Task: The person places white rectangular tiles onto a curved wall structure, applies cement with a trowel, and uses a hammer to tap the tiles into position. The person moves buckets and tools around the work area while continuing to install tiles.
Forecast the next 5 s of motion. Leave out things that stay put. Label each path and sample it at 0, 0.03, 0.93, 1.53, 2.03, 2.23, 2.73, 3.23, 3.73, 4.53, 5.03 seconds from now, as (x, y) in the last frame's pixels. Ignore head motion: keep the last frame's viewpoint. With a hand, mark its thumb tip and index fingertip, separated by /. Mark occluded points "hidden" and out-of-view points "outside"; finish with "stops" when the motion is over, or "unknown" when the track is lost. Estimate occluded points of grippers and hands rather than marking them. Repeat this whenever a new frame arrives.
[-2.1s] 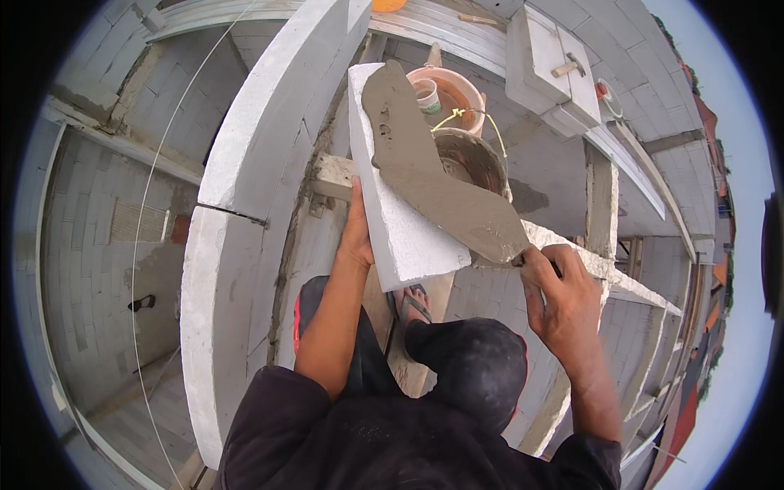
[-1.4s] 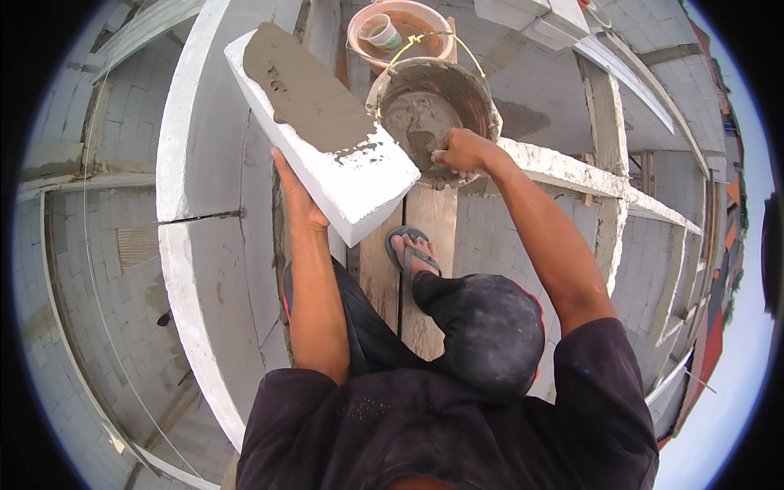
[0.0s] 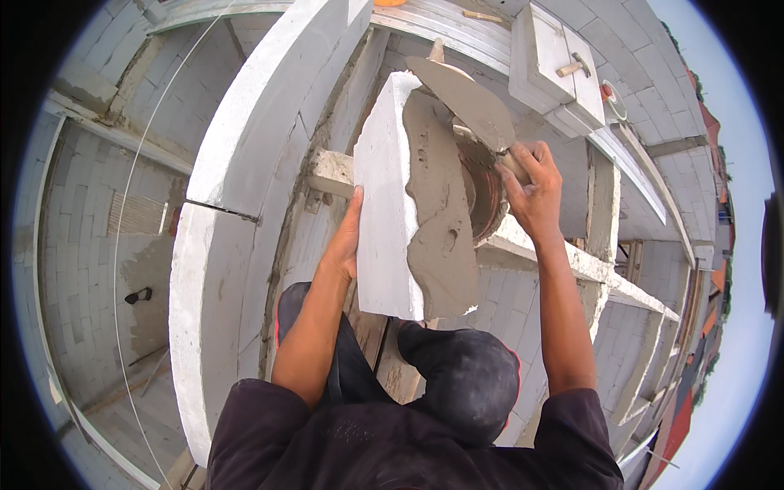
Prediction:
white rectangular block: (410, 202) (411, 204) (418, 233) (484, 421) hidden hidden hidden (145, 441) (169, 445) (171, 450) (157, 480)
cement trowel with wooden handle: (475, 113) (464, 106) hidden hidden (457, 206) stops
left hand: (354, 184)/(397, 196) (356, 185)/(398, 197) (353, 248)/(388, 268) outside unknown
right hand: (505, 173)/(508, 144) (503, 168)/(506, 141) (525, 353)/(508, 292) (667, 412)/(582, 381) outside/(422, 488) (545, 424)/(527, 379) (578, 371)/(565, 341) (626, 361)/(613, 332) (650, 329)/(633, 283) (635, 340)/(619, 288) (134, 476)/(90, 442)

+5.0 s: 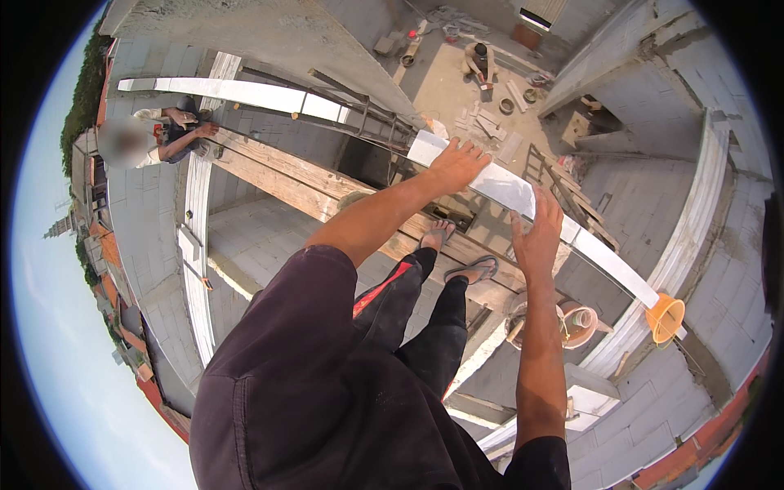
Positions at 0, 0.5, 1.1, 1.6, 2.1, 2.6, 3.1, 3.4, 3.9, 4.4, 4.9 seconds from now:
white rectangular block: (474, 171) (465, 167) (461, 164) (457, 160) (463, 160) (468, 158) (463, 156) (462, 156) (468, 160) stops
left hand: (465, 185)/(483, 158) (420, 139)/(405, 137) (422, 141)/(409, 137) (419, 147)/(409, 135) (448, 212)/(451, 207) (431, 155)/(433, 156) (424, 153)/(432, 154) (441, 166)/(448, 167) (479, 183)/(488, 183) (457, 177)/(473, 172) (454, 174)/(472, 169)
right hand: (517, 219)/(538, 190) (487, 194)/(497, 159) (477, 190)/(492, 158) (475, 185)/(489, 153) (491, 189)/(499, 152) (481, 186)/(485, 152) (474, 185)/(478, 153) (478, 185)/(479, 147) (496, 196)/(497, 161) (494, 182)/(500, 163) (495, 181)/(496, 162)

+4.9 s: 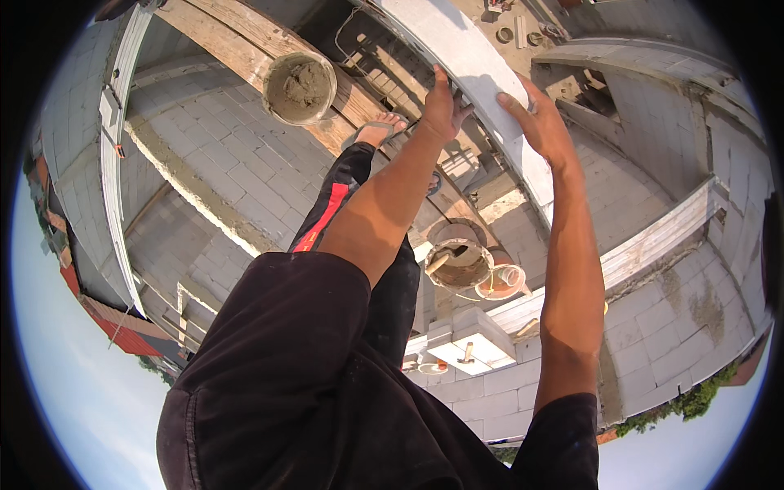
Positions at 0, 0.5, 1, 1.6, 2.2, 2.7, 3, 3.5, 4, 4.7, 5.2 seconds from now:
left hand: (436, 63)/(460, 68) (436, 62)/(459, 65) (426, 53)/(449, 58) (419, 48)/(440, 50) (407, 203)/(409, 183) (477, 102)/(518, 72) (474, 100)/(513, 68) (501, 165)/(545, 140) (375, 321)/(400, 296) (400, 259)/(418, 244) (434, 265)/(451, 252)
right hand: (500, 95)/(507, 74) (499, 95)/(509, 72) (501, 97)/(509, 74) (498, 99)/(506, 75) (483, 258)/(481, 254) (342, 288)/(341, 285) (340, 279)/(338, 276) (358, 288)/(370, 285) (389, 303)/(383, 296) (300, 308)/(296, 300) (383, 330)/(379, 328)

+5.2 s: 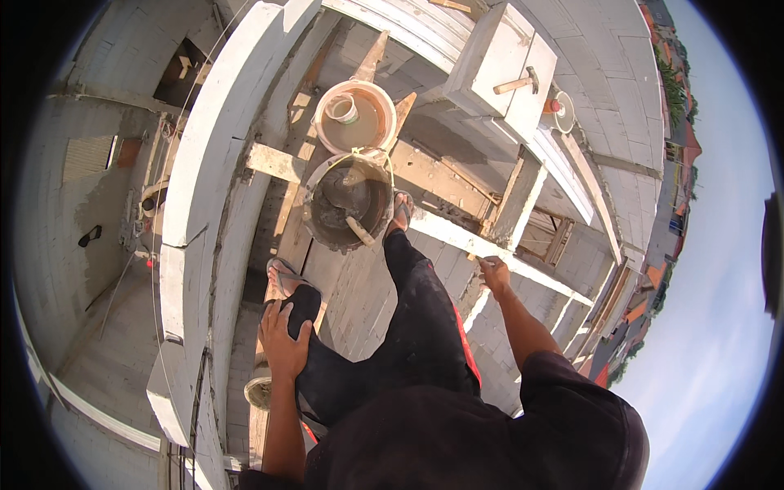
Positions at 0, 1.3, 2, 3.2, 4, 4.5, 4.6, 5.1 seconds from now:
claw hammer with wooden handle: (517, 85) (503, 97) (170, 353) (151, 399) (164, 402) (154, 380) (168, 383) (186, 400)
left hand: (307, 325)/(290, 306) (356, 319)/(334, 311) (177, 418)/(206, 395) (176, 432)/(186, 432) (179, 415)/(189, 403) (170, 404)/(183, 388) (170, 407)/(183, 389) (174, 410)/(191, 395)
right hand: (481, 262)/(484, 260) (500, 101)/(501, 104) (233, 389)/(226, 373) (170, 411)/(162, 397) (172, 405)/(160, 395) (181, 402)/(176, 386) (191, 401)/(184, 385) (211, 405)/(200, 389)

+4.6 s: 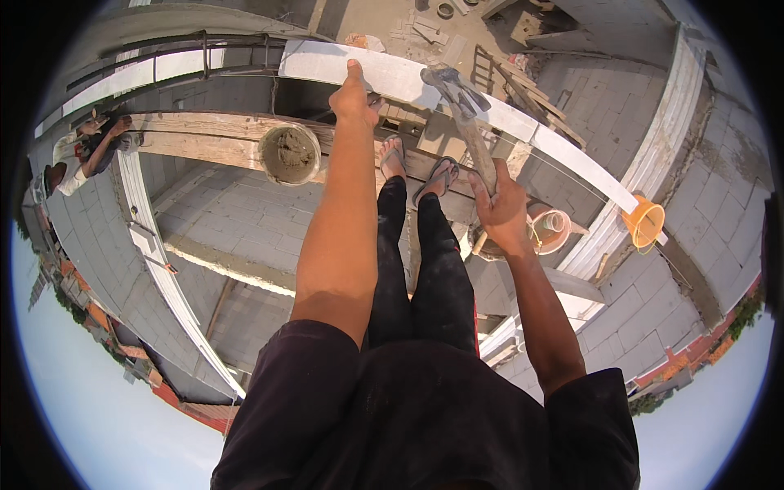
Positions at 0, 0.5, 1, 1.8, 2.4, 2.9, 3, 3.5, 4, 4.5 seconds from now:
claw hammer with wooden handle: (469, 129) (423, 129) (418, 135) (398, 117) (414, 179) (406, 143) (406, 143) (411, 151) (432, 169) (408, 122)
left hand: (352, 58)/(358, 74) (344, 62)/(344, 81) (343, 59)/(345, 75) (339, 57)/(343, 68) (345, 51)/(341, 68) (348, 52)/(340, 71) (347, 53)/(339, 71) (352, 56)/(342, 75) (322, 66)/(329, 74) (334, 69)/(317, 81)
right hand: (471, 177)/(486, 171) (436, 178)/(453, 166) (433, 183)/(451, 159) (408, 169)/(425, 165) (394, 218)/(393, 220) (410, 141)/(397, 144) (409, 137)/(397, 142) (412, 152)/(397, 157) (414, 222)/(425, 219) (401, 179)/(418, 175)

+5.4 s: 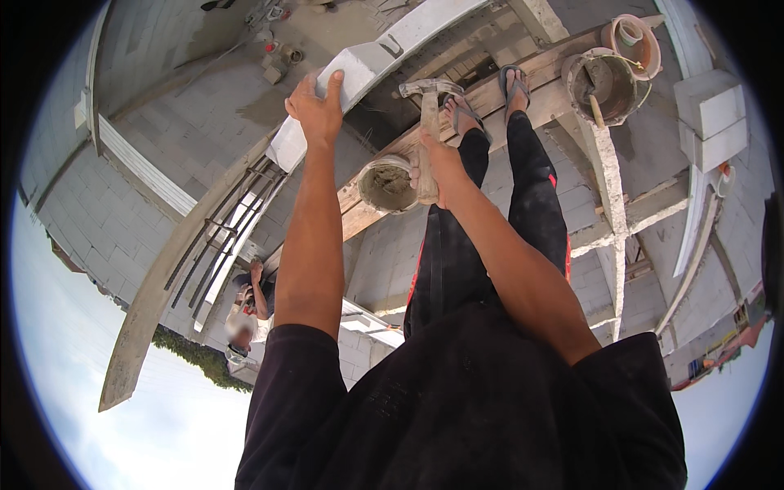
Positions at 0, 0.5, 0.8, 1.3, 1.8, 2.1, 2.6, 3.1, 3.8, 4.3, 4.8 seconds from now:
claw hammer with wooden handle: (429, 122) (314, 124) (352, 102) (399, 81) (479, 107) (668, 172) (595, 312) (648, 264) (697, 201) (736, 148) (736, 139)
left hand: (342, 73)/(324, 71) (329, 97)/(307, 82) (327, 108)/(304, 86) (321, 108)/(302, 89) (312, 103)/(294, 87) (304, 94)/(279, 87) (512, 196)/(495, 155) (526, 172)/(508, 126) (549, 120)/(528, 101) (554, 144)/(538, 125) (591, 166)/(573, 150)
right hand: (423, 131)/(418, 150) (418, 178)/(429, 151) (426, 160)/(431, 133) (425, 147)/(434, 126) (435, 152)/(447, 135) (552, 186)/(565, 179) (556, 310)/(555, 316) (532, 323)/(531, 320) (657, 204)/(650, 212) (718, 148)/(723, 153) (655, 122)/(653, 121)

